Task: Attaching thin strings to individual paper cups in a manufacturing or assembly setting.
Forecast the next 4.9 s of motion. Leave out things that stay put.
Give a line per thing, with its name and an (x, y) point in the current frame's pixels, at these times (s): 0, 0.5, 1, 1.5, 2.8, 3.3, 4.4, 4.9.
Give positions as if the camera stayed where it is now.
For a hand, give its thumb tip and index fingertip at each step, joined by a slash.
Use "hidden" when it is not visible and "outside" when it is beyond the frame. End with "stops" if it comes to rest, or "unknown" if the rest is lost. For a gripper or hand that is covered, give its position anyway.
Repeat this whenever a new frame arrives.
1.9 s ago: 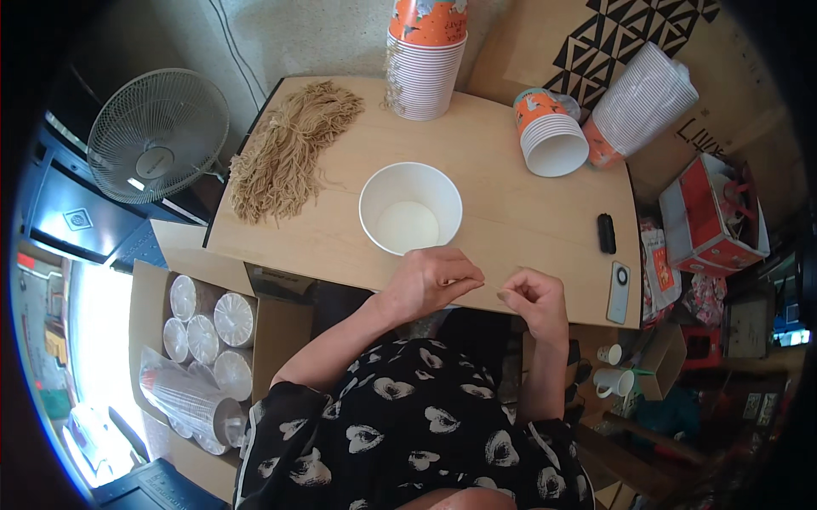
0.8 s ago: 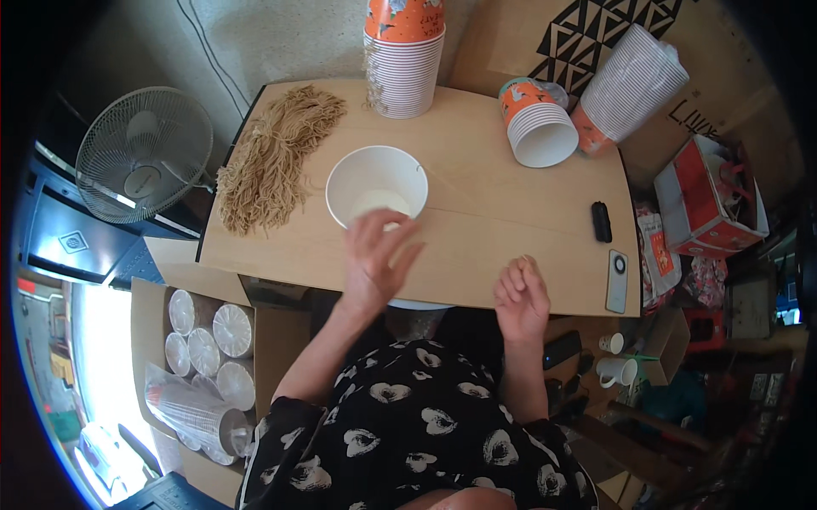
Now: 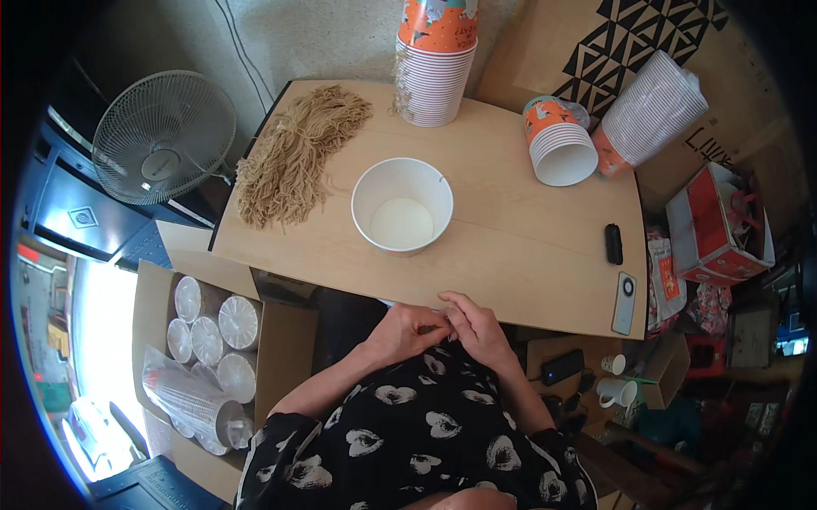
orange printed paper cup with white interior: (402, 205) (402, 205) (402, 205) (393, 215) (403, 224) (409, 222) (436, 235) (436, 235)
thin tan string: (447, 270) (443, 275) (478, 197) (412, 228) (415, 259) (420, 227) (438, 237) (444, 247)
left hand: (445, 330)/(446, 328) (431, 325)/(432, 319) (359, 236)/(366, 217) (376, 226)/(381, 213) (408, 261)/(416, 253) (406, 267)/(409, 260) (423, 250)/(429, 255) (425, 259)/(431, 258)
right hand: (452, 309)/(444, 298) (447, 322)/(448, 321) (506, 205)/(510, 202) (416, 237)/(422, 236) (429, 260)/(435, 257) (445, 271)/(429, 267) (435, 255)/(439, 246) (462, 254)/(463, 250)

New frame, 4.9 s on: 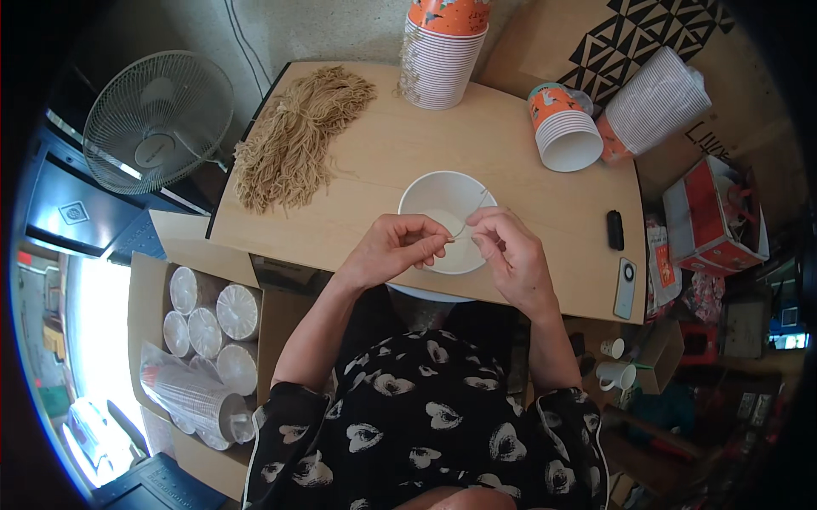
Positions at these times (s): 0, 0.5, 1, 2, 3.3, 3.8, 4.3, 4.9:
thin tan string: (461, 229) (458, 230) (449, 224) (450, 225) (456, 235) (456, 241) (450, 253) (455, 249)
left hand: (441, 241)/(447, 241) (441, 239)/(443, 236) (440, 235)/(440, 223) (431, 232)/(432, 229) (440, 248)/(442, 240) (445, 253)/(447, 247) (444, 257)/(441, 253) (444, 256)/(440, 253)
right hand: (479, 236)/(480, 232) (472, 225)/(469, 229) (456, 225)/(454, 231) (467, 227)/(467, 222) (454, 246)/(452, 244) (462, 237)/(458, 230) (453, 253)/(451, 251) (459, 247)/(456, 247)

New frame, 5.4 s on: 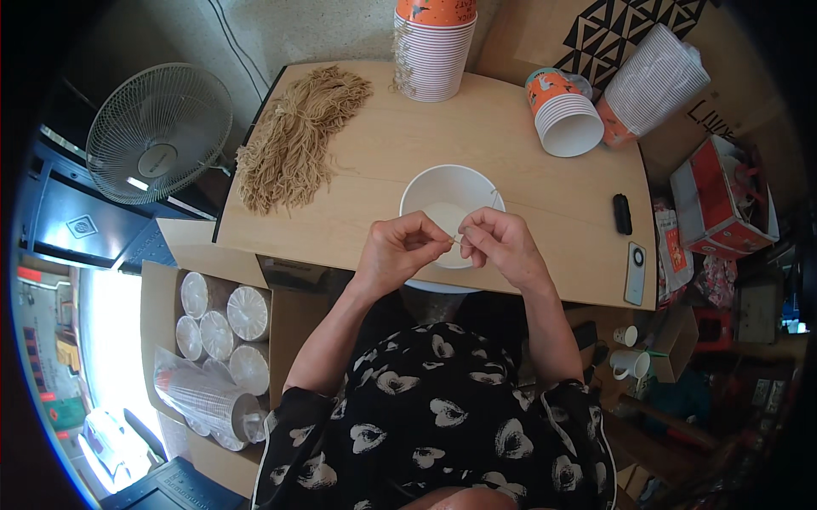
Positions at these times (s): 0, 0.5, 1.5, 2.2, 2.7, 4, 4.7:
orange printed paper cup with white interior: (452, 213) (452, 213) (452, 213) (452, 213) (452, 213) (452, 213) outside
thin tan string: (457, 238) (456, 241) (453, 233) (454, 243) (454, 239) (510, 232) outside
left hand: (445, 244)/(442, 242) (446, 243)/(441, 244) (448, 241)/(439, 220) (446, 244)/(438, 220) (440, 238)/(439, 212) (417, 259)/(421, 252) outside
right hand: (464, 231)/(462, 236) (459, 235)/(460, 241) (463, 232)/(455, 235) (458, 237)/(453, 240) (460, 232)/(457, 236) (550, 223)/(544, 219) (566, 244)/(566, 238)

